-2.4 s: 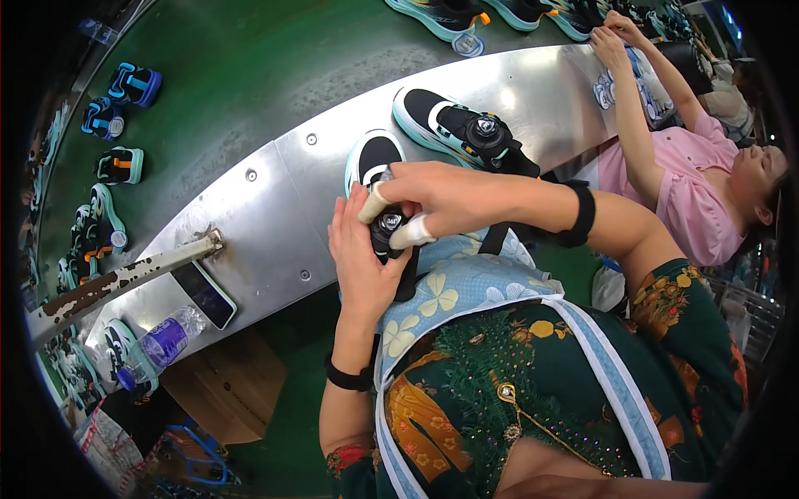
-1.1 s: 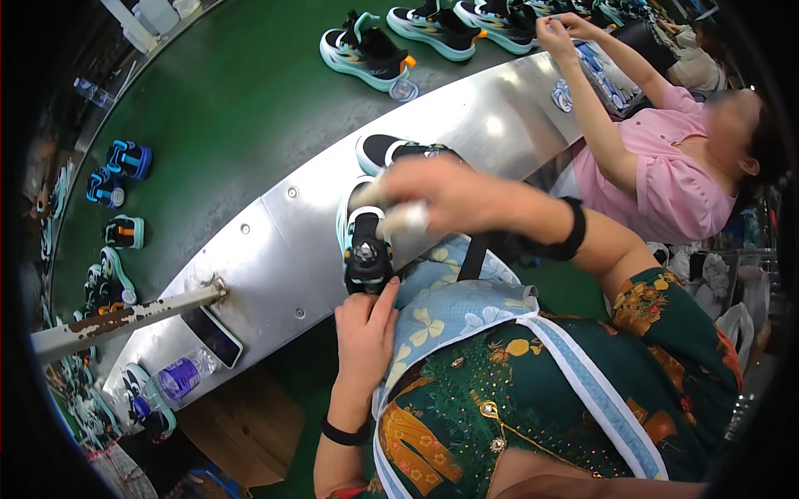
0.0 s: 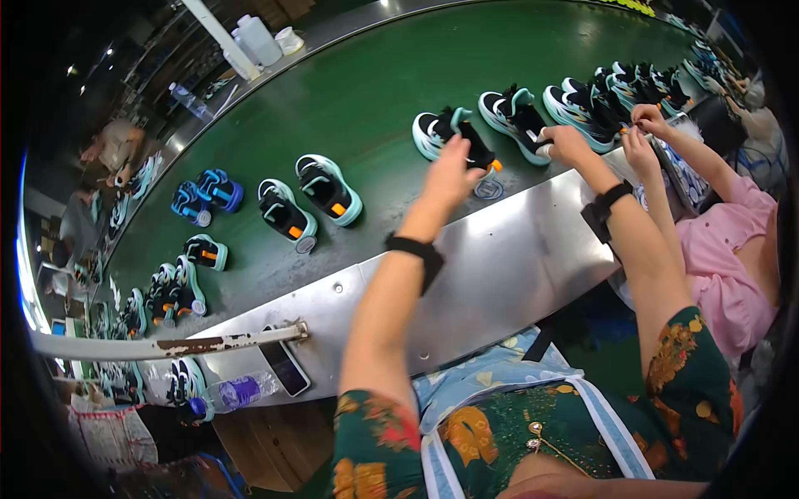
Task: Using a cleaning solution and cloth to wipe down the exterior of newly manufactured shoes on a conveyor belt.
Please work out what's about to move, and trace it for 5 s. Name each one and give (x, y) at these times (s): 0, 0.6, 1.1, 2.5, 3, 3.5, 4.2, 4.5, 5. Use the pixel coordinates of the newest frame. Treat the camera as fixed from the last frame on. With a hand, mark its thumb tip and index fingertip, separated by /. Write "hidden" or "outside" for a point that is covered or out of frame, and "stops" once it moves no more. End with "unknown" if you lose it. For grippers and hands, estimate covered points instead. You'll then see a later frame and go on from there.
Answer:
black and mint sneaker: (452, 140) (418, 298) (411, 300) (425, 319) (425, 319) (439, 334) (445, 341) (452, 330) (444, 335)
black and mint sneaker: (514, 122) (488, 308) (476, 315) (486, 340) (486, 340) (494, 321) (495, 319) (498, 318) (490, 316)
left hand: (462, 173)/(450, 147) (398, 358)/(409, 343) (452, 327)/(446, 330) (406, 301)/(407, 299) (437, 328)/(440, 333) (461, 366)/(466, 359) (474, 344)/(476, 316) (471, 343)/(471, 317) (457, 350)/(456, 325)
right hand: (538, 155)/(537, 141) (507, 385)/(492, 359) (503, 315)/(471, 303) (450, 312)/(412, 301) (448, 325)/(427, 310) (509, 326)/(491, 309) (511, 328)/(502, 307) (509, 335)/(497, 315) (491, 338)/(499, 316)

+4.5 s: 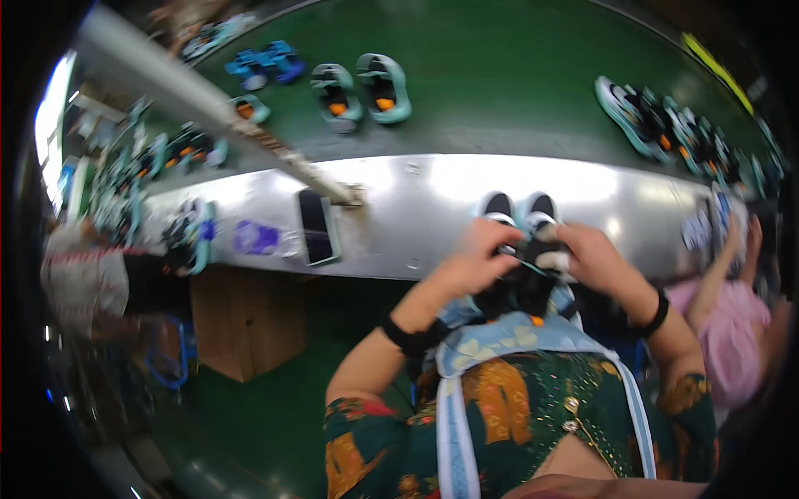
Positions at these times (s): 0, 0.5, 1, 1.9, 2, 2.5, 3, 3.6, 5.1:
black and mint sneaker: (497, 243) (492, 243) (500, 229) (494, 226) (494, 225) (510, 225) stops
black and mint sneaker: (539, 249) (534, 245) (536, 241) (550, 252) (550, 252) (555, 251) (534, 261) (528, 259) (560, 242)
left hand: (508, 264)/(518, 239) (497, 261)/(504, 238) (517, 276)/(517, 243) (526, 257)/(525, 247) (527, 257)/(526, 247) (526, 261)/(545, 231) (520, 267)/(537, 254) (523, 273)/(543, 241) (554, 267)/(559, 280)
right hand: (547, 266)/(543, 243) (531, 262)/(545, 244) (535, 278)/(534, 239) (562, 280)/(552, 257) (562, 279)/(553, 256) (563, 268)/(557, 230) (529, 209)/(532, 201) (522, 210)/(524, 204) (566, 259)/(567, 237)

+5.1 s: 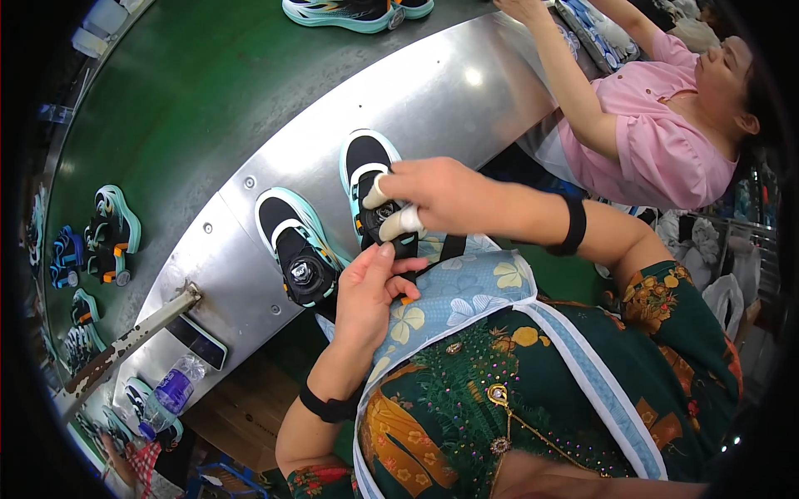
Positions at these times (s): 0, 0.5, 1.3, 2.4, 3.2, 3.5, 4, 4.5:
black and mint sneaker: (300, 249) (300, 249) (300, 249) (310, 264) (308, 262) (309, 261) (313, 258) (306, 266)
left hand: (383, 242)/(405, 245) (374, 235)/(399, 237) (372, 243)/(398, 249) (326, 287)/(320, 239) (327, 287)/(320, 260) (333, 279)/(313, 257) (337, 273)/(306, 260) (353, 313)/(296, 246)
right hand: (391, 223)/(374, 200) (383, 237)/(366, 211) (404, 217)/(364, 199) (303, 225)/(270, 193) (299, 221)/(269, 191) (299, 216)/(272, 191) (308, 209)/(284, 187) (315, 236)/(287, 217)

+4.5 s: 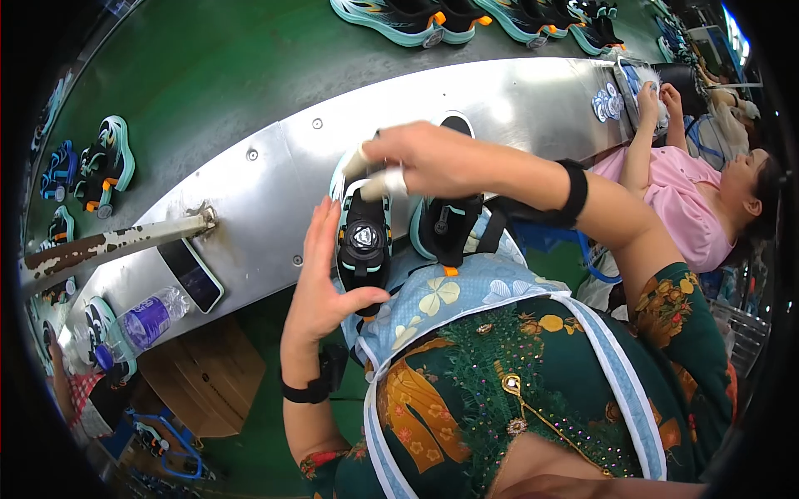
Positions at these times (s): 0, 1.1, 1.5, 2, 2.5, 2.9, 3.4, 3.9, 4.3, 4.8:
black and mint sneaker: (363, 231) (368, 222) (374, 221) (372, 221) (387, 221) (321, 150) (209, 92) stops
black and mint sneaker: (447, 202) (447, 202) (447, 202) (447, 202) (447, 202) (379, 141) (239, 51) stops
black and mint sneaker: (387, 19) (387, 19) (387, 19) (387, 19) (387, 19) (387, 19) (387, 19) (396, 69) (367, 128) (400, 142)
black and mint sneaker: (454, 19) (454, 19) (454, 19) (454, 19) (454, 19) (454, 19) (454, 19) (414, 110) (418, 189) (443, 196)
left hand: (392, 292)/(347, 207) (394, 250)/(350, 201) (397, 253)/(348, 202) (355, 263)/(346, 231) (405, 295)/(416, 248) (332, 185)/(320, 170) (322, 20)/(320, 2) (359, 132)/(353, 119) (354, 210)/(328, 177) (381, 197)/(374, 182)
right hand: (375, 202)/(348, 173) (398, 242)/(359, 219) (399, 242)/(363, 224) (395, 257)/(363, 232) (488, 162)/(474, 126) (472, 165)/(462, 133) (492, 150)/(487, 131) (476, 153)/(470, 132) (417, 168)/(385, 113) (403, 217)/(385, 199)

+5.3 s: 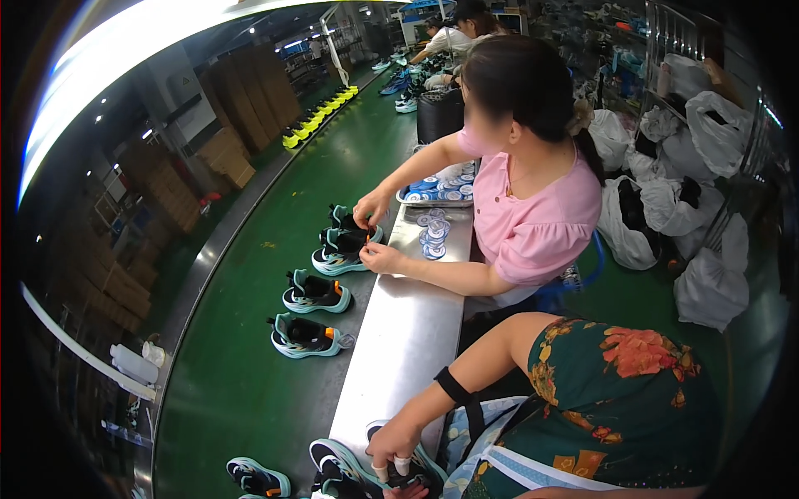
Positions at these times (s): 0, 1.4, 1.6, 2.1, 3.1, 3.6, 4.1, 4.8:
black and mint sneaker: (340, 470) (340, 470) (340, 470) (340, 470) (359, 470) stops
black and mint sneaker: (404, 462) (383, 452) (382, 452) (383, 446) (396, 447) stops
left hand: (382, 477)/(385, 473) (414, 464)/(421, 457) (414, 463)/(423, 457) (417, 461)/(428, 453) (363, 496)/(367, 491) (386, 482)/(397, 474) (391, 476)/(408, 474) (392, 478)/(408, 472)
right hand: (411, 476)/(390, 482) (403, 455)/(386, 450) (407, 454)/(392, 451) (410, 453)/(387, 452) (384, 458)/(361, 475) (382, 469)/(363, 472) (384, 472)/(366, 473) (387, 472)/(370, 468)

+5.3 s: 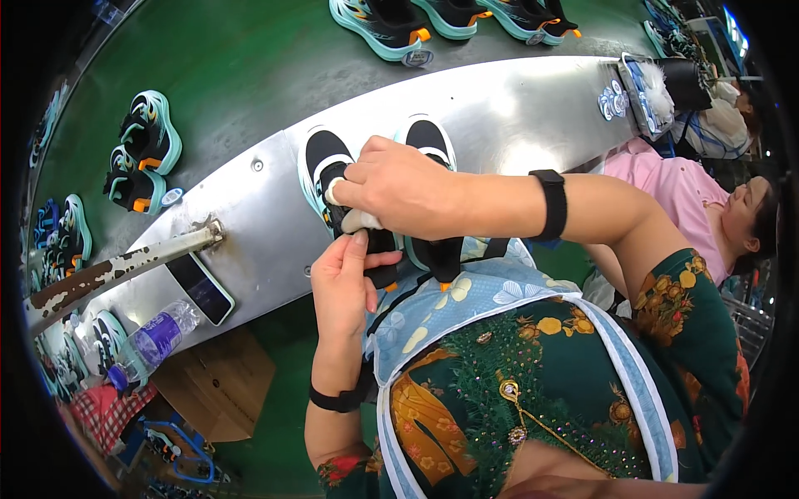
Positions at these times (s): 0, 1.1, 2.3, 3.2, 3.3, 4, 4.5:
black and mint sneaker: (342, 200) (247, 98) (189, 86) stops
black and mint sneaker: (432, 206) (303, 75) (253, 54) stops
black and mint sneaker: (447, 15) (447, 15) (457, 192) (487, 170) (489, 171) (504, 164) (512, 162)
left hand: (359, 230)/(380, 236) (258, 120)/(253, 111) (411, 228)/(400, 211) (453, 228)/(462, 231) (454, 227)/(463, 230) (463, 222)/(473, 228) (471, 217)/(481, 221)
right hand: (360, 214)/(348, 200) (486, 155)/(468, 130) (478, 177)/(443, 141) (469, 209)/(456, 183) (468, 211)/(456, 184) (480, 205)/(465, 184) (489, 206)/(476, 178)

